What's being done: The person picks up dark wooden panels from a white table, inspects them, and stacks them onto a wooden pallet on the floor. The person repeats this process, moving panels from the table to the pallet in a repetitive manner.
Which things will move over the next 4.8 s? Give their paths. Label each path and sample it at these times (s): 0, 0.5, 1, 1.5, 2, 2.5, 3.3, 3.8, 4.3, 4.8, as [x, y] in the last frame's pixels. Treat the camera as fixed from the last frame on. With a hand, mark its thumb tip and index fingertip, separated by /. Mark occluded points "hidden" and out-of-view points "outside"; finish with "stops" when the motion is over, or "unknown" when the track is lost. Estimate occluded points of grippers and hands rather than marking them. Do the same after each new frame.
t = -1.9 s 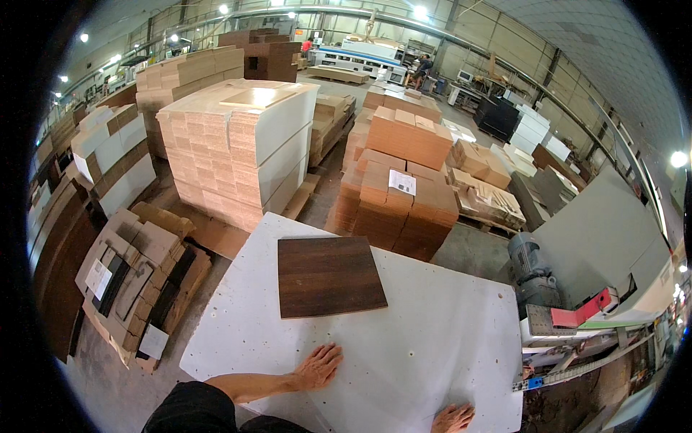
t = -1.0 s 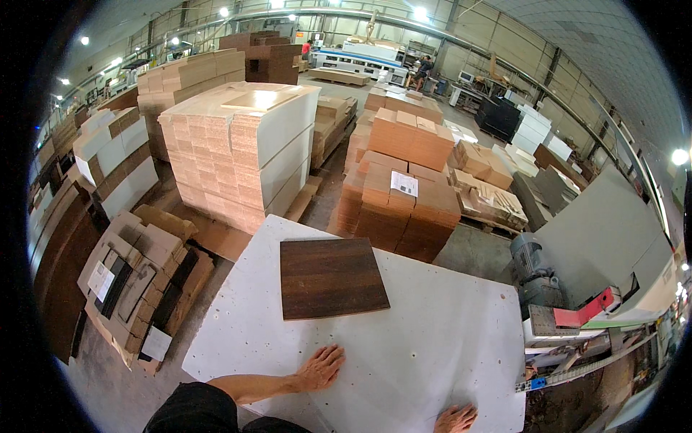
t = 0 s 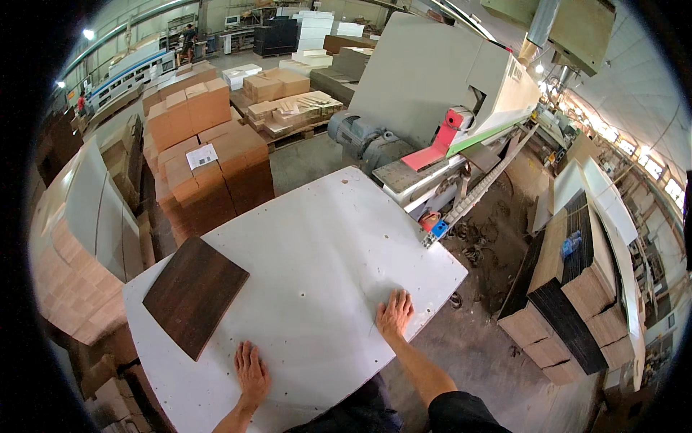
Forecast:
dark wooden panel: [481, 158] [481, 158] [481, 158] [481, 158] [466, 167] [446, 178] [407, 275] [385, 297] [352, 282] [313, 282]
left hand: [262, 364]/[256, 349] [260, 363]/[254, 350] [256, 362]/[252, 348] [392, 254]/[384, 255] [419, 210]/[413, 218] [375, 267]/[366, 268] [366, 310]/[333, 295] [294, 349]/[297, 309] [290, 334]/[285, 303] [314, 292]/[282, 277]
right hand: [383, 305]/[396, 292] [381, 305]/[395, 291] [379, 310]/[388, 295] [403, 312]/[400, 303] [406, 302]/[402, 299] [454, 230]/[432, 235] [382, 224]/[366, 230] [386, 221]/[363, 227] [376, 227]/[348, 218] [350, 256]/[335, 263]

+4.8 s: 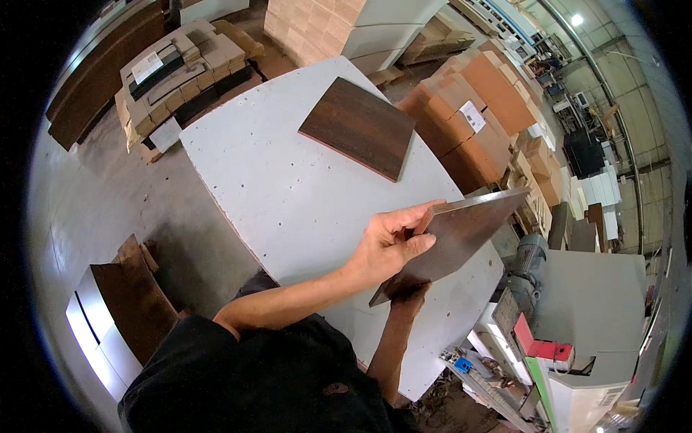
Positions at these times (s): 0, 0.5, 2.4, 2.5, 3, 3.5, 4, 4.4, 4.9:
dark wooden panel: [449, 240] [424, 248] [379, 259] [369, 257] [375, 260] stops
dark wooden panel: hidden hidden [513, 345] [513, 345] [495, 336] [495, 323] [518, 276] [509, 236] [477, 248]
left hand: [435, 243]/[444, 209] [443, 241]/[444, 194] [342, 164]/[353, 147] [355, 194]/[361, 179] [445, 309]/[439, 297] [473, 318]/[463, 314] [489, 312]/[511, 292] [474, 263]/[490, 249] [420, 217]/[418, 204]
right hand: [432, 282]/[420, 269] [410, 287]/[395, 286] [395, 291]/[412, 289] [414, 309]/[428, 306] [499, 368]/[502, 376] [498, 353]/[489, 364] [490, 311]/[475, 304] [489, 280]/[478, 269] [498, 300]/[497, 283]

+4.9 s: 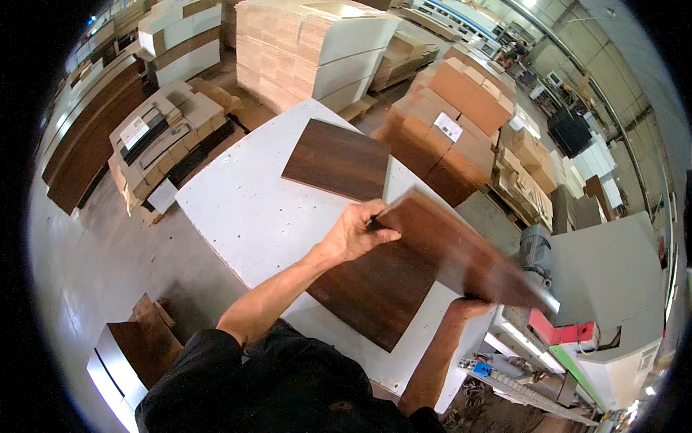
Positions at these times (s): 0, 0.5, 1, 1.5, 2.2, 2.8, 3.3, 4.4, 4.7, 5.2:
dark wooden panel: [460, 251] [457, 288] [422, 260] [377, 283] [374, 285] [379, 288] [367, 257] hidden hidden hidden
dark wooden panel: hidden hidden hidden [556, 352] [556, 352] [542, 337] [479, 332] [397, 284] [387, 276] [384, 275]
left hand: [394, 235]/[390, 224] [396, 245]/[394, 230] [409, 226]/[406, 236] [354, 224]/[353, 220] [330, 252]/[330, 234] [356, 249]/[358, 233] [406, 278]/[399, 271] [330, 255]/[327, 238] [326, 268]/[323, 243] [300, 297]/[309, 262]
right hand: [499, 296]/[495, 280] [511, 303]/[507, 286] [469, 291]/[459, 282] [418, 325]/[418, 325] [396, 338]/[408, 332] [485, 349]/[484, 344] [362, 323]/[357, 320] [386, 316]/[411, 321] [386, 328]/[413, 323] [377, 348]/[410, 334]

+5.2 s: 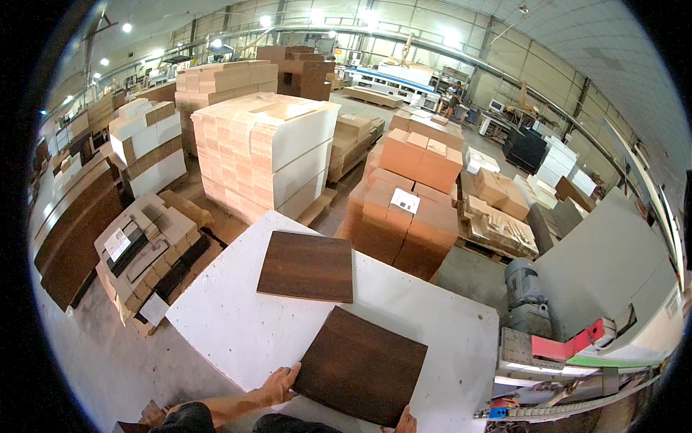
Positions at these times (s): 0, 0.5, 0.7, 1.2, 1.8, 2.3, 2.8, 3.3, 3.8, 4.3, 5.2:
dark wooden panel: [361, 365] [360, 365] [368, 364] [389, 374] [367, 364] [364, 364] [367, 366] [366, 377] stops
dark wooden panel: hidden hidden hidden [554, 375] [554, 375] [554, 375] [554, 375] [554, 375] [505, 360] [416, 341] [462, 413]
left hand: [298, 395]/[298, 364] [297, 392]/[298, 364] [296, 390]/[300, 364] [292, 376]/[290, 370] [311, 364]/[302, 363] [313, 364]/[305, 362] [306, 364]/[296, 362] [300, 352]/[297, 341] [403, 364]/[401, 355] [368, 350]/[368, 343] [355, 395]/[359, 389]
right hand: [383, 426]/[410, 406] [385, 424]/[409, 404] [384, 427]/[410, 406] [398, 419]/[414, 411] [399, 405]/[407, 409] [404, 404]/[412, 406] [401, 402]/[405, 404] [487, 399]/[481, 393] [439, 397]/[447, 389] [458, 381]/[441, 362] [469, 350]/[457, 335]

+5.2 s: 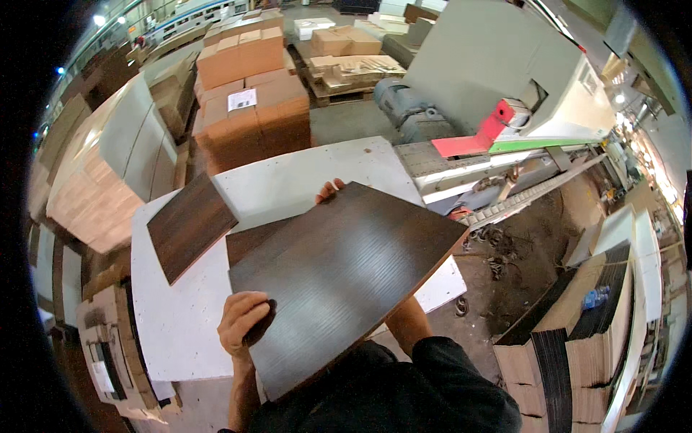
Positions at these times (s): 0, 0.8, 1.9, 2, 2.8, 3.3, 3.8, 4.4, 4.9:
dark wooden panel: [341, 276] [282, 272] [280, 270] [281, 270] [293, 269] stops
dark wooden panel: [560, 158] [560, 158] [560, 158] [560, 158] [560, 158] [467, 171] [393, 200] [309, 235] [447, 304]
left hand: [273, 311]/[267, 302] [242, 282]/[224, 272] [268, 333]/[244, 312] [269, 333]/[247, 312] [253, 339]/[244, 325] [239, 308]/[230, 293] [331, 232]/[337, 233] [294, 280]/[277, 260] [320, 315]/[318, 303]
right hand: [367, 188]/[343, 179] [366, 304]/[373, 298] [351, 305]/[357, 281] [352, 305]/[358, 282] [357, 300]/[365, 281] [442, 212]/[433, 210] [369, 269]/[366, 266] [397, 223]/[366, 219] [364, 210]/[337, 201]

